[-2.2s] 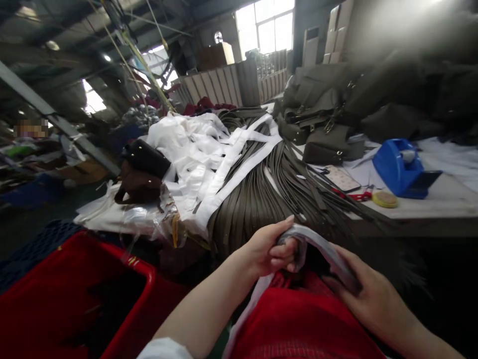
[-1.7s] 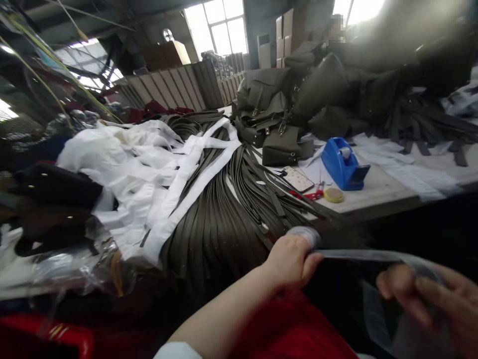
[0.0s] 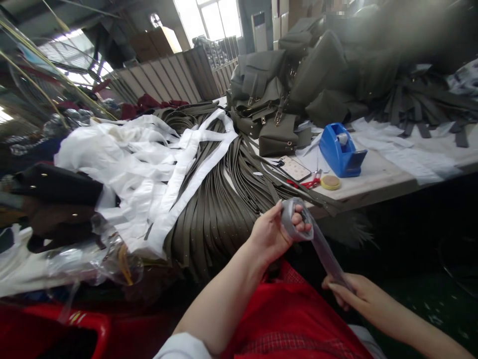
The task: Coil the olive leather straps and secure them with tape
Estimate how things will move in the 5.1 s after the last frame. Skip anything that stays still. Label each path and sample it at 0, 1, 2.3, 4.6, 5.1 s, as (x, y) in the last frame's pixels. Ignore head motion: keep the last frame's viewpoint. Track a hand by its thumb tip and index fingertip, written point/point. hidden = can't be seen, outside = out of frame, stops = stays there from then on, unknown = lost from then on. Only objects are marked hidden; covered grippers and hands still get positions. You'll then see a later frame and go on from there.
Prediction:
olive strap in translucent sleeve: (299, 217) (312, 264) (257, 258) hidden hidden
left hand: (282, 199)/(301, 209) (304, 250)/(300, 280) (246, 256)/(258, 255) unknown
right hand: (327, 283)/(324, 293) (329, 276)/(323, 257) (269, 264)/(262, 261) (295, 282)/(301, 289) (303, 158)/(307, 158)

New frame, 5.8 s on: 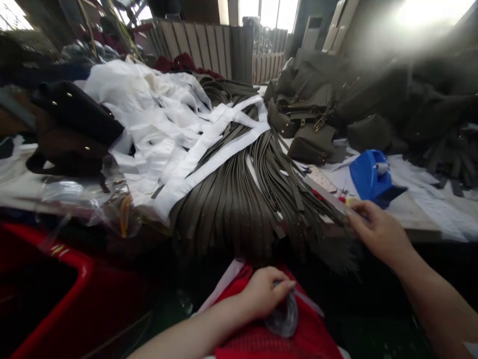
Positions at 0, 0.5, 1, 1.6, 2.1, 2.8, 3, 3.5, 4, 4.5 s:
white paper strip: (332, 199) (324, 345) (304, 322) (292, 287) (285, 282) (296, 297) (292, 293) (309, 264) (315, 329) (285, 294)
white paper strip: hidden hidden hidden hidden (295, 292) (325, 184) (313, 187) (315, 192) stops
left hand: (294, 283)/(293, 291) (290, 284)/(292, 297) (284, 279)/(287, 285) (293, 292)/(289, 291) (286, 278)/(280, 299) (279, 274)/(270, 295) (273, 271)/(265, 293) (282, 279)/(280, 297) (276, 274)/(277, 292) (280, 282)/(283, 303)
right hand: (345, 212)/(346, 212) (340, 351)/outside (306, 324)/(319, 342) (307, 298)/(314, 322) (300, 296)/(311, 322) (336, 194)/(333, 203) (328, 201)/(324, 198) (330, 290)/(327, 293) (338, 337)/outside (286, 292)/(288, 301)

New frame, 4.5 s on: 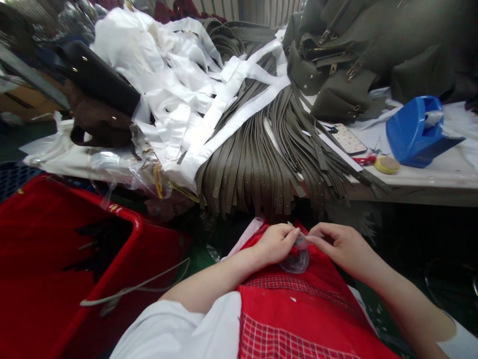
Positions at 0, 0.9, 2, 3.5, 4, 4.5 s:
left hand: (300, 230)/(302, 246) (305, 238)/(302, 250) (308, 255)/(305, 241) unknown
right hand: (306, 236)/(307, 244) (306, 234)/(303, 244) (304, 241)/(303, 246) (475, 129)/(465, 129) (459, 133)/(447, 140) (437, 150)/(433, 161)

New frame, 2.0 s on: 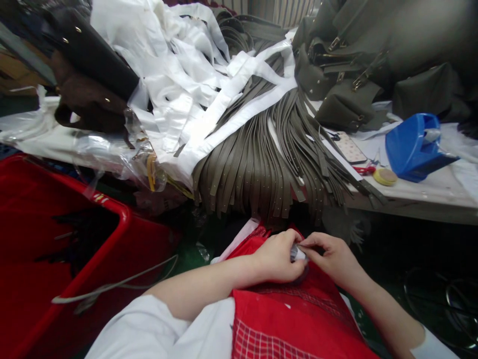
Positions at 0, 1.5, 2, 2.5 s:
right hand: (302, 247)/(300, 252) (474, 151)/(463, 150) (458, 154)/(445, 159) (435, 168)/(431, 178)

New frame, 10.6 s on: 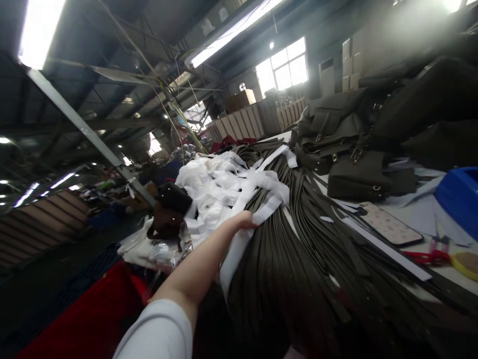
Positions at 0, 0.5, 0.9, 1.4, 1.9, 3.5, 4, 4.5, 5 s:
bunch of long white sleeves: hidden (279, 148) (263, 207) stops

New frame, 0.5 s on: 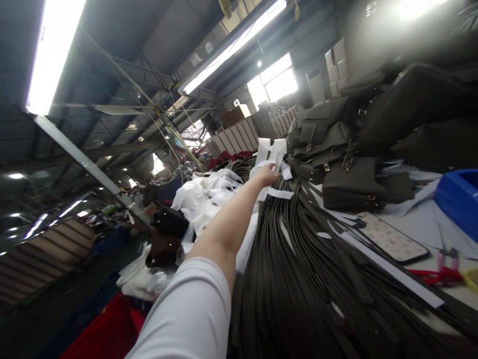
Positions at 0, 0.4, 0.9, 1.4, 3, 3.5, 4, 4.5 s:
bunch of long white sleeves: (269, 165) (258, 227) stops
left hand: (277, 174)/(271, 165) outside outside outside outside outside outside outside

